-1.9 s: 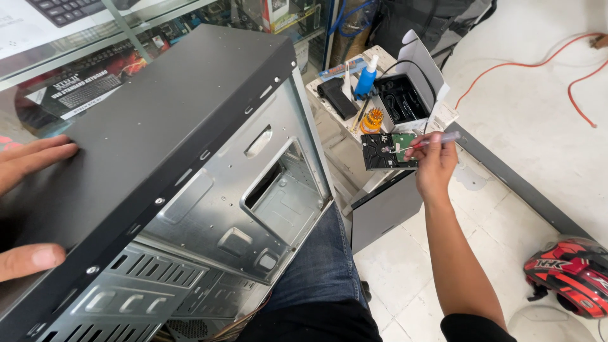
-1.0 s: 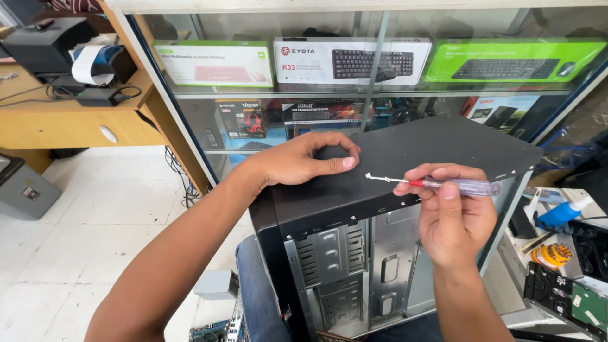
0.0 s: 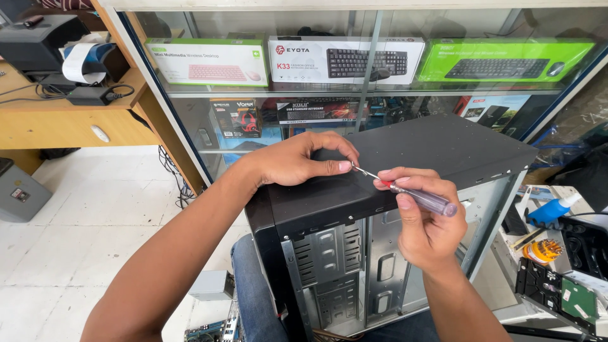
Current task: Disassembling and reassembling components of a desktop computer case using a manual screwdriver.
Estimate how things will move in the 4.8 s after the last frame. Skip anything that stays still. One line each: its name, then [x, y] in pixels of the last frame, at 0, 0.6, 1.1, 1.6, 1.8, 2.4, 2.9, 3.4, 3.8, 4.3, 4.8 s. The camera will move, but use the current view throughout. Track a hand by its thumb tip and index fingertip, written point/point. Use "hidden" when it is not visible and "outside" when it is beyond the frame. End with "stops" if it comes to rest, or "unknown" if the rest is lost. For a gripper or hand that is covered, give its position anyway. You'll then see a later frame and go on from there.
clear-handled screwdriver with red collar: [407, 193] [402, 194] [406, 183] [406, 179] [405, 179] [424, 175] [400, 262] [341, 272] [337, 268] [341, 267] [336, 269]
small silver screw: [352, 166] [351, 166] [352, 168] [353, 170] [354, 170] [359, 165] [329, 235] [300, 231] stops
left hand: [353, 168]/[360, 163] [352, 171]/[358, 165] [351, 172]/[356, 167] [353, 173]/[358, 167] [354, 171]/[359, 166] [349, 155]/[364, 157] [350, 188]/[365, 148] [348, 179]/[358, 148] stops
right hand: [405, 191]/[403, 185] [397, 194]/[396, 188] [400, 183]/[400, 176] [397, 179]/[400, 173] [393, 179]/[397, 172] [424, 176]/[436, 168] [401, 269]/[431, 256] [337, 280]/[352, 280] [333, 275]/[348, 275] [341, 273]/[352, 273] [330, 278]/[346, 274]

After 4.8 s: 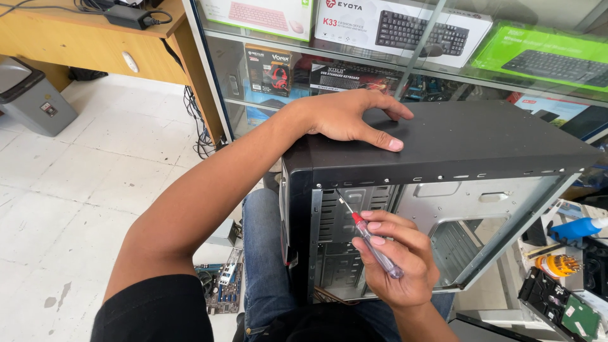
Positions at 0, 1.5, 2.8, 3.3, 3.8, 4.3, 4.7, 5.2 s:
clear-handled screwdriver with red collar: [368, 235] [357, 236] [355, 235] [358, 233] [355, 233] [350, 236] [342, 238] [355, 236]
right hand: [358, 242]/[378, 241] [352, 264]/[361, 252] [344, 249]/[371, 257] [350, 241]/[374, 251] [364, 256]/[375, 243] [345, 254]/[356, 261] [335, 258]/[340, 268] [345, 246]/[364, 254]

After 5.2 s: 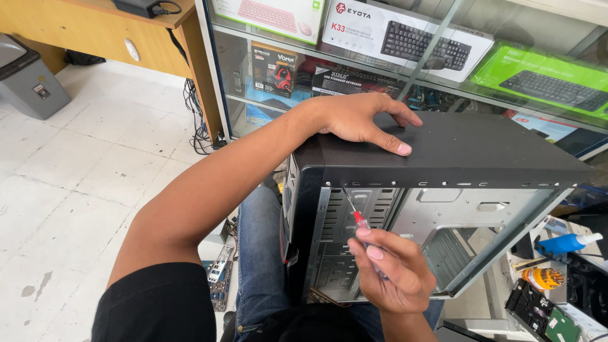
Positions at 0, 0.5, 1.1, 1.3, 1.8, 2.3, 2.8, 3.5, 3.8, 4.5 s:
right hand: [354, 244]/[375, 251] [346, 243]/[378, 247] [377, 272]/[378, 267] [369, 269]/[388, 274] [356, 277]/[382, 281] [359, 274]/[382, 277] [353, 275]/[383, 280] [365, 273]/[370, 275] [352, 277]/[367, 279] [354, 275]/[381, 286]

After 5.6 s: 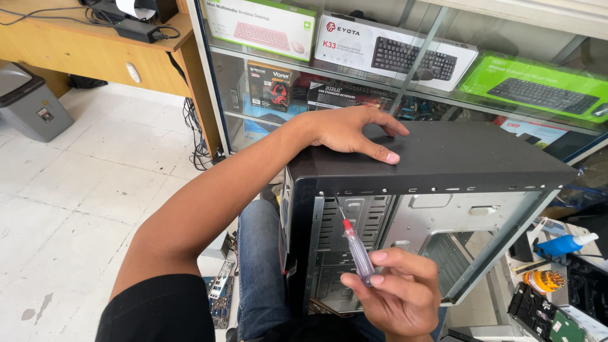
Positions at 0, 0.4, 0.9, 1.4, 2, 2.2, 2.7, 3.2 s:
right hand: [349, 276]/[375, 280] [342, 276]/[367, 279] [343, 277]/[366, 278] [346, 273]/[367, 274] [348, 270]/[374, 273] [353, 272]/[363, 271] [348, 267]/[363, 266] [344, 265]/[378, 267]

